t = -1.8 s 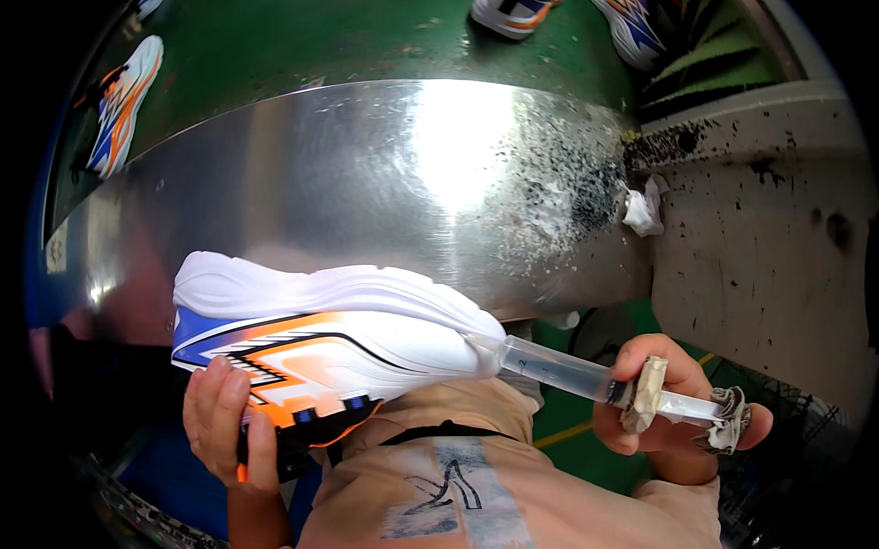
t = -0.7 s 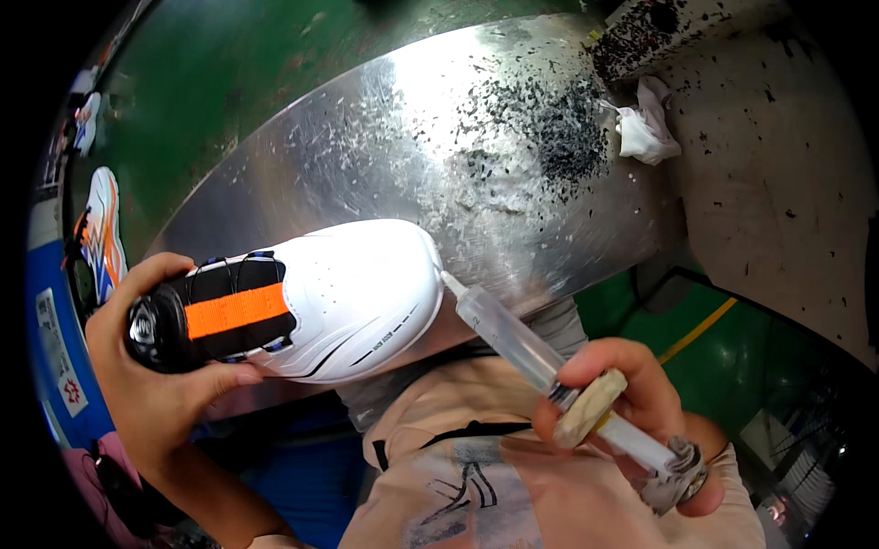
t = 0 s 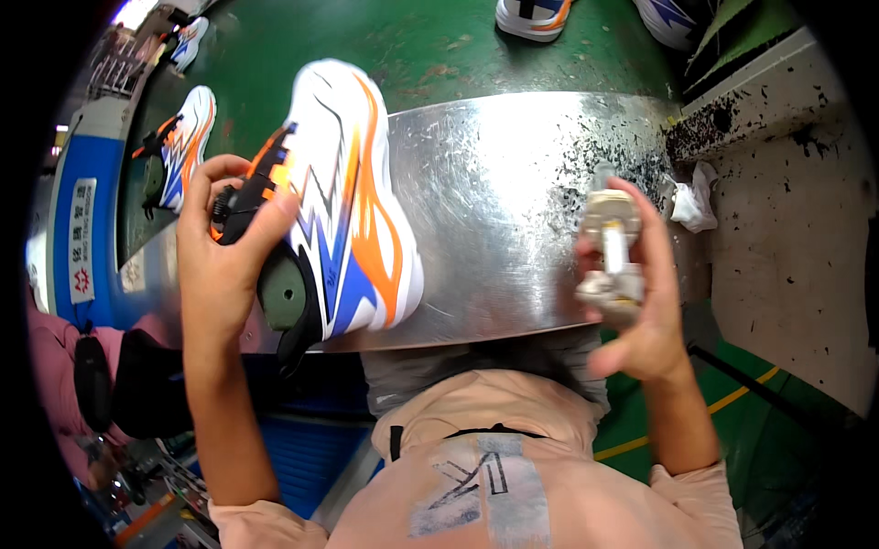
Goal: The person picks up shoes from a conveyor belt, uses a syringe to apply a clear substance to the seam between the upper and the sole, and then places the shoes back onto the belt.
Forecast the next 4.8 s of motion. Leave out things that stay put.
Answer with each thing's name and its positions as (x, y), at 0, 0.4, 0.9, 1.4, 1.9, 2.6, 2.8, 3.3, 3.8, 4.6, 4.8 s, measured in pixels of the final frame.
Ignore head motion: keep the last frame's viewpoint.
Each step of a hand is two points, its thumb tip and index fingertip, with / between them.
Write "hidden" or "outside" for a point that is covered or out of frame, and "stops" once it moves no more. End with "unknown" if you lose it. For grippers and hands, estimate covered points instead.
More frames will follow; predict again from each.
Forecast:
clear syringe with taped grips: (610, 240) (471, 186) (459, 194) (574, 225) (570, 234) (490, 175) (484, 173) (611, 230) (613, 311) (616, 303) (634, 297)
white, orange and blue sneaker: (330, 213) (360, 215) (358, 217) (346, 213) (378, 199) (372, 209) (375, 206) (369, 203) outside outside outside
white, orange and blue sneaker: (179, 151) (179, 151) (179, 151) (179, 151) (179, 151) (179, 151) (179, 151) (179, 151) (179, 151) (193, 149) (222, 176)
left hand: (282, 200)/(249, 165) (301, 182)/(267, 178) (300, 180)/(270, 178) (275, 180)/(258, 175) (308, 168)/(277, 172) (303, 171)/(277, 174) (311, 168)/(278, 175) (288, 193)/(266, 176) outside (188, 169)/(175, 162) (203, 218)/(186, 197)
right hand: (589, 358)/(619, 176) (422, 260)/(474, 135) (415, 260)/(455, 143) (516, 281)/(565, 175) (517, 283)/(559, 190) (437, 236)/(476, 132) (440, 236)/(469, 132) (560, 271)/(600, 194) (578, 441)/(601, 279) (574, 409)/(606, 259) (585, 399)/(620, 257)

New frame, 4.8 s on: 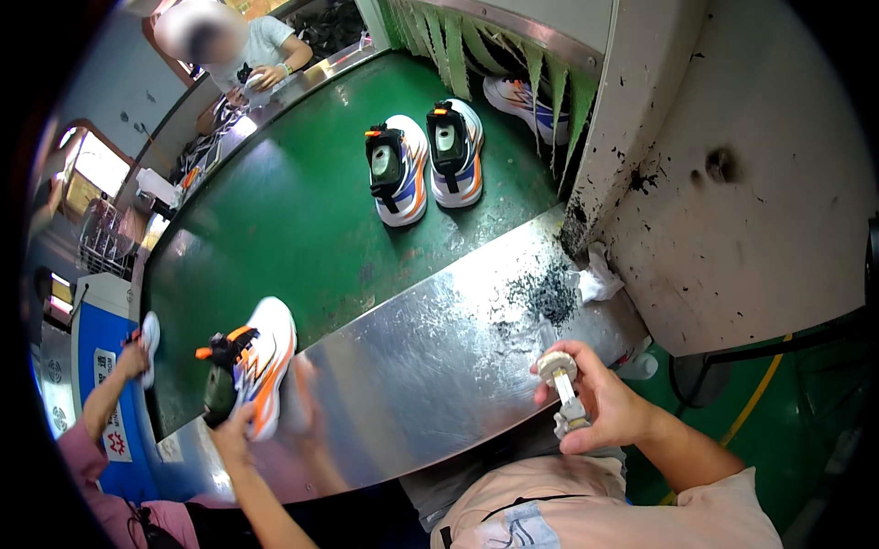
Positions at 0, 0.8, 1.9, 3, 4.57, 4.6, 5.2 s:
clear syringe with taped grips: (559, 373) (579, 350) (297, 420) (352, 441) (535, 424) (534, 423) (547, 397)
white, orange and blue sneaker: (253, 368) (366, 412) (376, 451) (373, 450) (394, 442) (395, 441) (426, 416)
left hand: (249, 401)/(228, 385) (374, 455)/(365, 412) (443, 505)/(437, 487) (432, 508)/(430, 491) (402, 474)/(380, 439) (400, 472)/(380, 435) (418, 413)/(392, 367)
right hand: (551, 449)/(543, 352) (604, 410)/(570, 325) (254, 317)/(264, 423) (306, 459)/(343, 425) (642, 397)/(513, 414) (631, 401)/(512, 412) (638, 375)/(509, 393)

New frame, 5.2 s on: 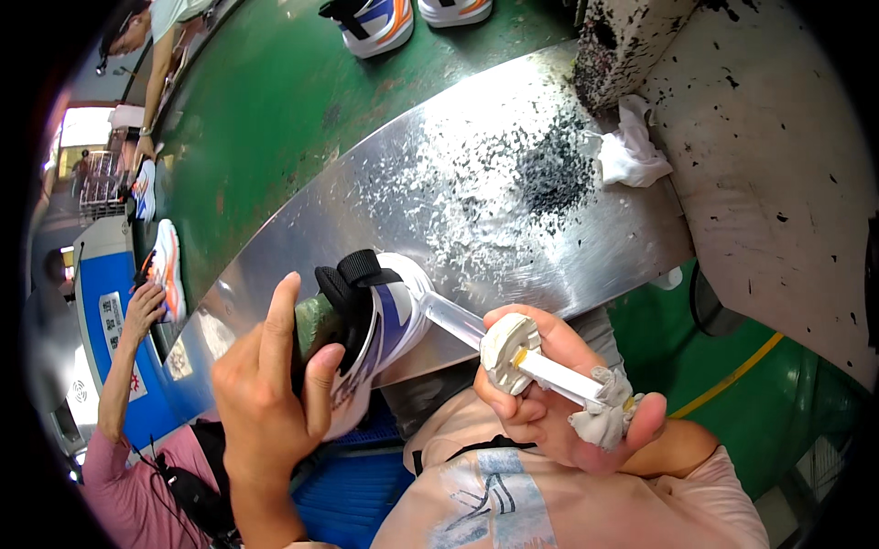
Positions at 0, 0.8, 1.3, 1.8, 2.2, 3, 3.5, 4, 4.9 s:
clear syringe with taped grips: (511, 354) (440, 446) (294, 312) (301, 420) (425, 462) (512, 444) (501, 391) (474, 416) (543, 266)
white, orange and blue sneaker: (360, 332) (353, 357) (309, 387) (353, 388) (355, 390) (337, 374) (339, 329) (316, 307) (285, 52)
left hand: (325, 343)/(290, 275) (297, 285)/(291, 298) (304, 418)/(287, 419) (346, 449)/(329, 460) (334, 443)/(323, 448) (322, 419)/(266, 408) (311, 379)/(254, 315) (281, 346)/(246, 269) (234, 125)/(207, 111)
right hand: (682, 389)/(469, 315) outside/(446, 383) (298, 170)/(280, 311) (138, 533)/(310, 396) unknown

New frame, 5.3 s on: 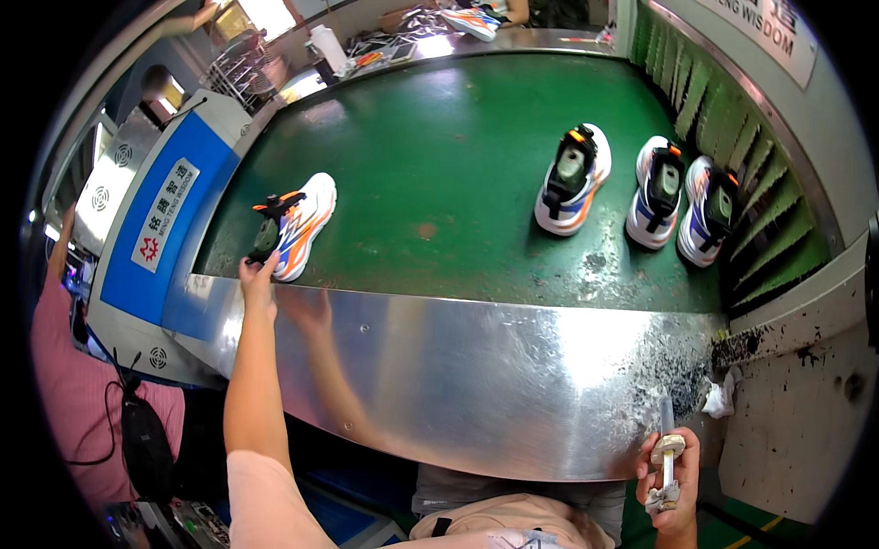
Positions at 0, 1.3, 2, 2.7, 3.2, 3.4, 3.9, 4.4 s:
clear syringe with taped grips: (668, 450) (646, 457) (651, 463) (376, 402) (379, 415) (455, 431) (525, 497) (598, 520)
white, orange and blue sneaker: (293, 228) (445, 373) (468, 440) (465, 446) (462, 438) (463, 438) (458, 442) (465, 451)
left hand: (267, 255)/(247, 253) (427, 413)/(467, 350) (475, 494)/(486, 485) (490, 533)/(498, 510) (482, 530)/(492, 504) (482, 521)/(494, 505) (472, 512)/(484, 503) (473, 501)/(481, 486)
right hand: (659, 518)/(676, 427) (610, 508)/(650, 428) (694, 547)/(652, 429) (358, 346)/(366, 376) (291, 399)/(417, 394) (528, 486)/(439, 403) (582, 531)/(527, 477) (708, 545)/(580, 503)

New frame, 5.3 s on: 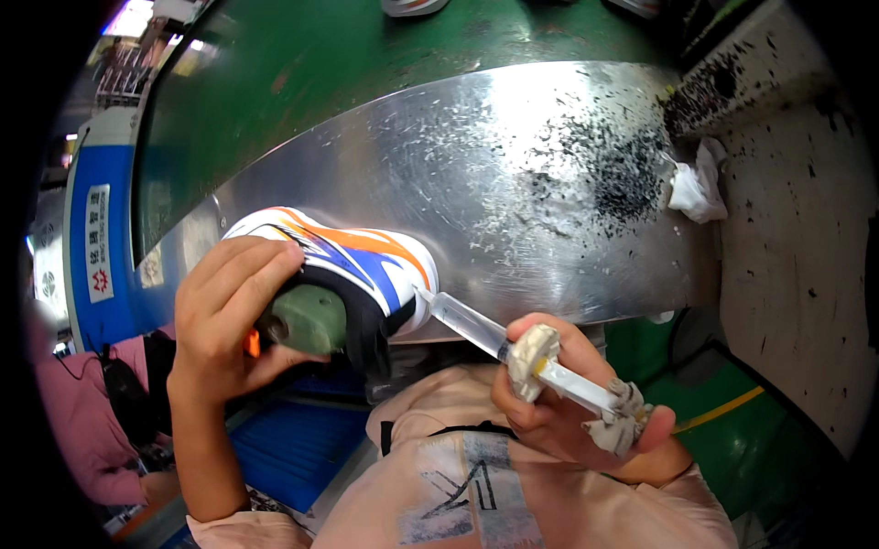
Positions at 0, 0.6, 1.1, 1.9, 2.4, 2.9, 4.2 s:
clear syringe with taped grips: (529, 360) (559, 360) (463, 433) (240, 311) (354, 403) (573, 449) (521, 415)
white, orange and blue sneaker: (332, 281) (398, 298) (392, 318) (291, 350) (332, 351) (342, 349) (347, 244)
left hand: (324, 345)/(300, 250) (359, 278)/(318, 213) (342, 219)/(319, 246) (301, 399)/(288, 405) (337, 409)/(312, 420) (305, 390)/(281, 390) (287, 277)/(276, 175)
right hand: (652, 416)/(495, 317) (701, 450)/(499, 309) outside/(448, 378) (114, 165)/(275, 289) unknown

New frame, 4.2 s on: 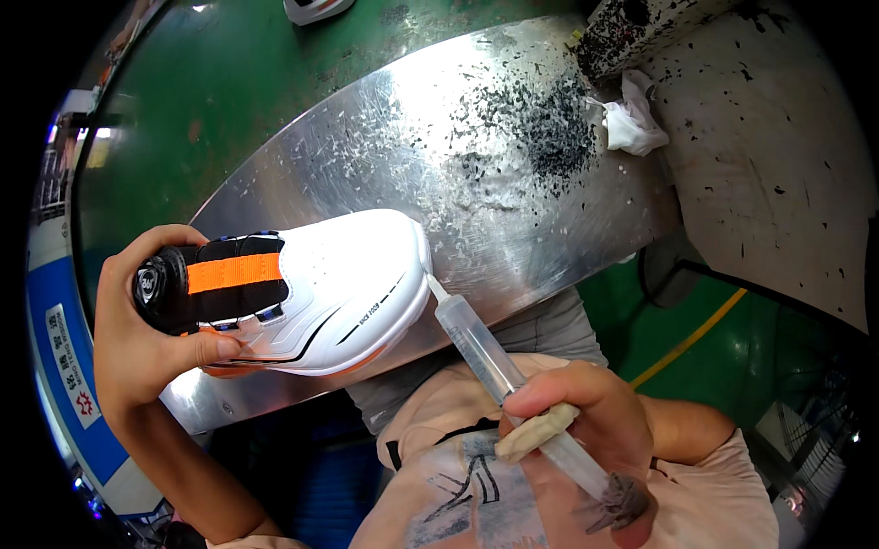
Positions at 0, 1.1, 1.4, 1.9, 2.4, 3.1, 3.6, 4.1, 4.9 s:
clear syringe with taped grips: (525, 412) (365, 252) (315, 254) (297, 258) (517, 285) (519, 302) (455, 308) (462, 349) (313, 224)
white, orange and blue sneaker: (288, 295) (258, 352) (258, 358) (259, 352) (265, 337) (262, 335) (260, 343) stops
left hand: (241, 351)/(196, 248) (253, 399)/(218, 366) (261, 401)/(222, 379) (257, 392)/(216, 365) (256, 380)/(204, 337) (262, 379)/(210, 344) (260, 392)/(208, 356) unknown
right hand: (559, 512)/(508, 390) (363, 358)/(339, 199) (323, 335)/(290, 215) (312, 333)/(274, 215) (510, 418)/(487, 227) (752, 242)/(470, 266) (727, 224)/(405, 276) (782, 282)/(410, 306) (305, 309)/(288, 181)

